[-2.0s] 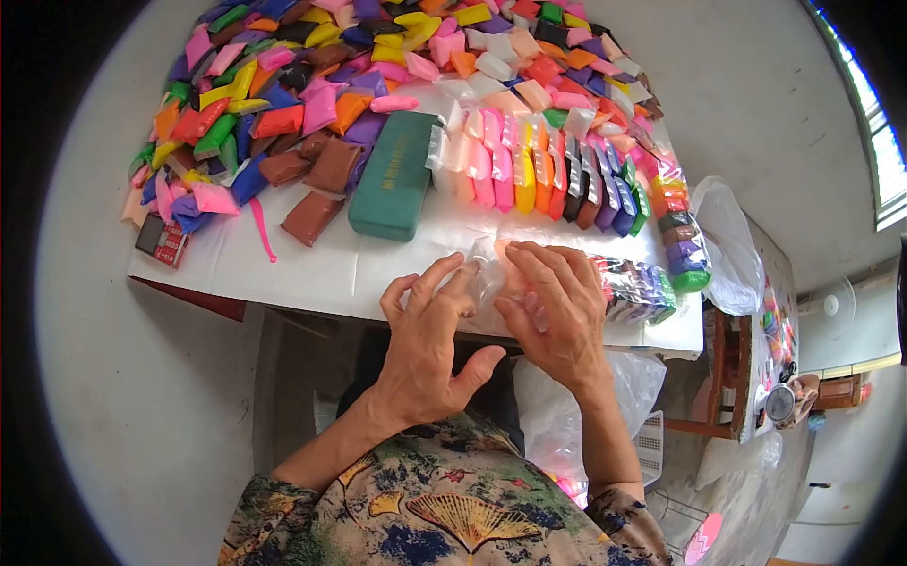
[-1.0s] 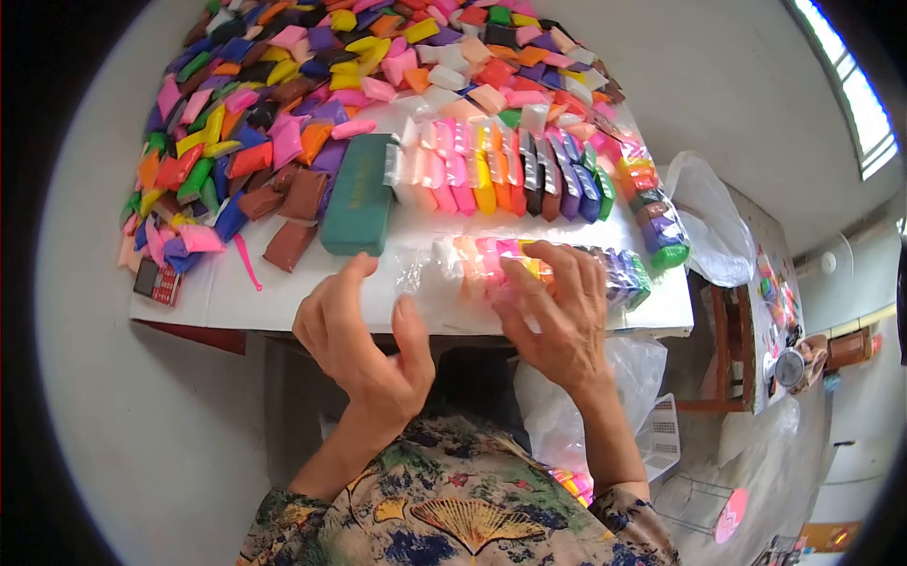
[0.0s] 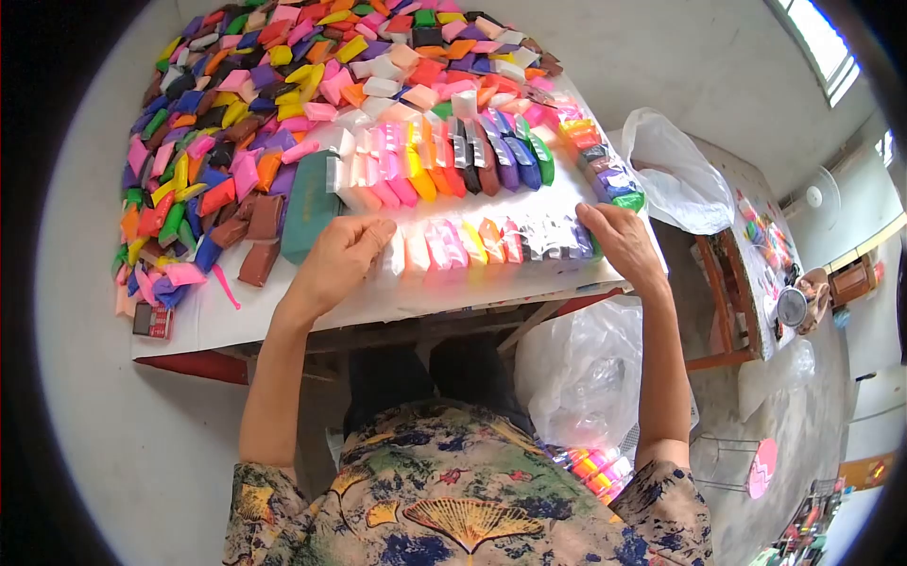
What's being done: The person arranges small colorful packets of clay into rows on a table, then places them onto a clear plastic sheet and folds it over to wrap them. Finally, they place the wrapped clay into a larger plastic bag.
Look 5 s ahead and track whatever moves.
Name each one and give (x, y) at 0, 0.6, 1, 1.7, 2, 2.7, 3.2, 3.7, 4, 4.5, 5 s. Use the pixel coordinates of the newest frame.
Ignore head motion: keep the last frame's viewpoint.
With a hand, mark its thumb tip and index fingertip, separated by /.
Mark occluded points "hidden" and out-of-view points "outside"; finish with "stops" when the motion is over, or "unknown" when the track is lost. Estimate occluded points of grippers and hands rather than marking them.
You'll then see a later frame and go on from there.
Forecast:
wrapped row of colorful clay packets: (490, 245) (489, 246) (504, 248) (521, 243) (550, 271) (481, 253) (663, 458) (616, 508) (609, 506) (625, 512) (633, 505)
left hand: (390, 226)/(389, 249) (408, 294)/(402, 222) (383, 315)/(371, 205) (466, 267)/(472, 210) (480, 284)/(488, 236) (427, 299)/(408, 246) (566, 407)/(581, 331) (534, 391)/(548, 359) (529, 399)/(540, 367) (522, 400)/(538, 369) (509, 395)/(532, 366)
right hand: (581, 204)/(595, 232) (569, 279)/(567, 209) (585, 287)/(618, 198) (533, 259)/(558, 221) (495, 289)/(526, 254) (471, 253)/(470, 217) (606, 480)/(638, 433) (606, 500)/(616, 509) (600, 497)/(606, 503) (618, 507)/(619, 514) (535, 432)/(538, 425)

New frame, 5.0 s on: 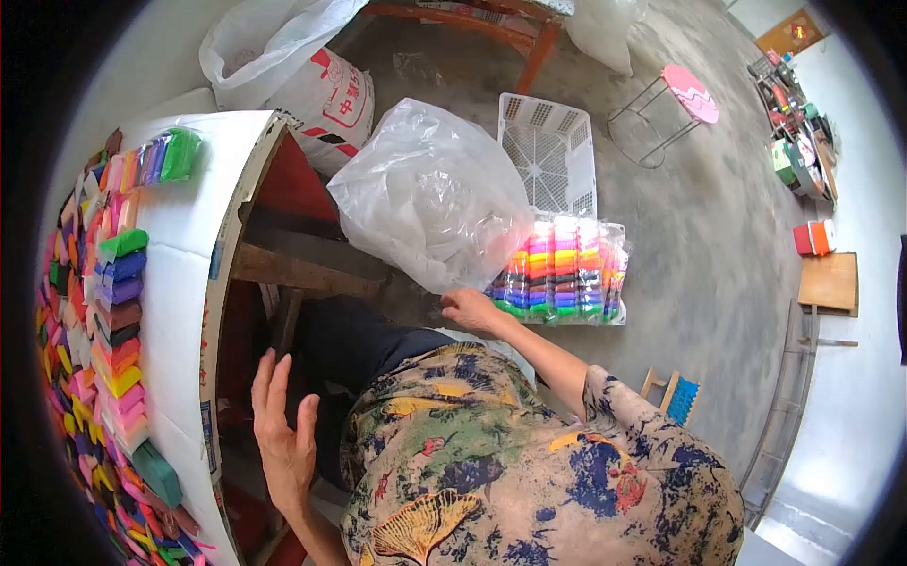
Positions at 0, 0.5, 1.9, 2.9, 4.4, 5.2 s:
large translucent plastic bag: (432, 198) (430, 199) (405, 163) (421, 166) (417, 179) (416, 188)
left hand: (305, 399)/(284, 359) (317, 342)/(304, 295) (396, 242)/(395, 204) (355, 183)/(354, 177) (389, 257)/(387, 255) (407, 295)/(407, 287)
right hand: (446, 314)/(444, 303) (471, 272)/(488, 281) (409, 207)/(436, 196) (449, 313)/(450, 306) (536, 277)/(548, 259) (438, 212)/(440, 200)

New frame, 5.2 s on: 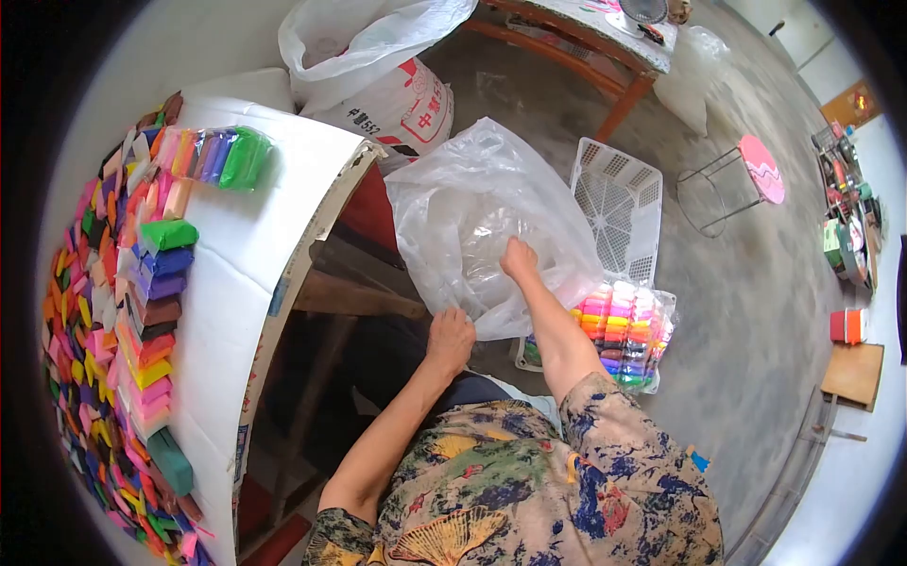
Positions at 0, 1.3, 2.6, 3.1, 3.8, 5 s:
large translucent plastic bag: (489, 229) (479, 253) stops
clear plastic sheet: (493, 243) (405, 316) (241, 489) (210, 369) (182, 444) (202, 392)
left hand: (462, 339)/(462, 330) (378, 333)/(392, 330) (208, 476)/(216, 466) (215, 486)/(129, 476) (144, 443)/(133, 445) (234, 418)/(195, 401)
right hand: (504, 255)/(507, 242) (651, 274)/(574, 271) (293, 519)/(222, 474) (276, 427)/(231, 385) (300, 397)/(307, 312) (195, 323)/(194, 293)

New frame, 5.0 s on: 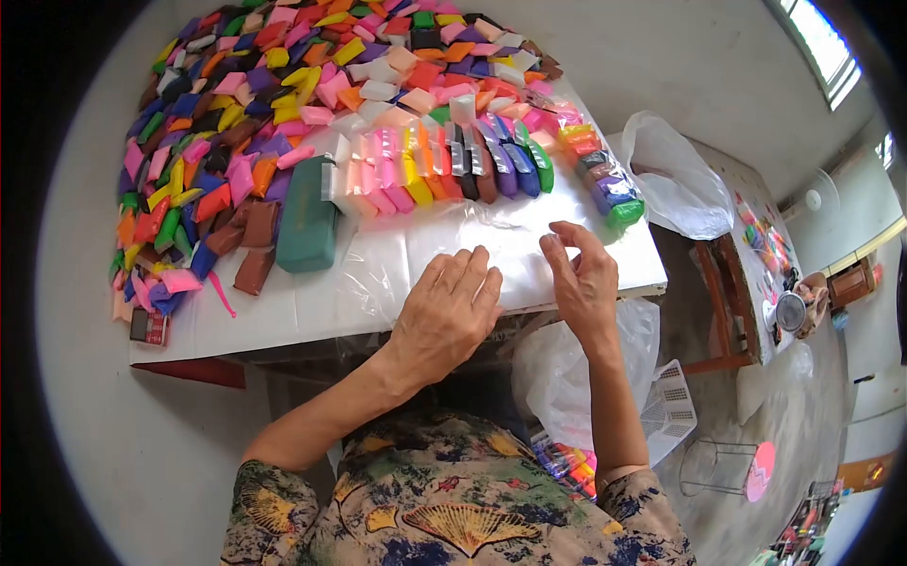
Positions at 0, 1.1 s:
left hand: (491, 312)/(494, 273) (434, 288)/(379, 250)
right hand: (546, 245)/(557, 231) (582, 241)/(591, 232)

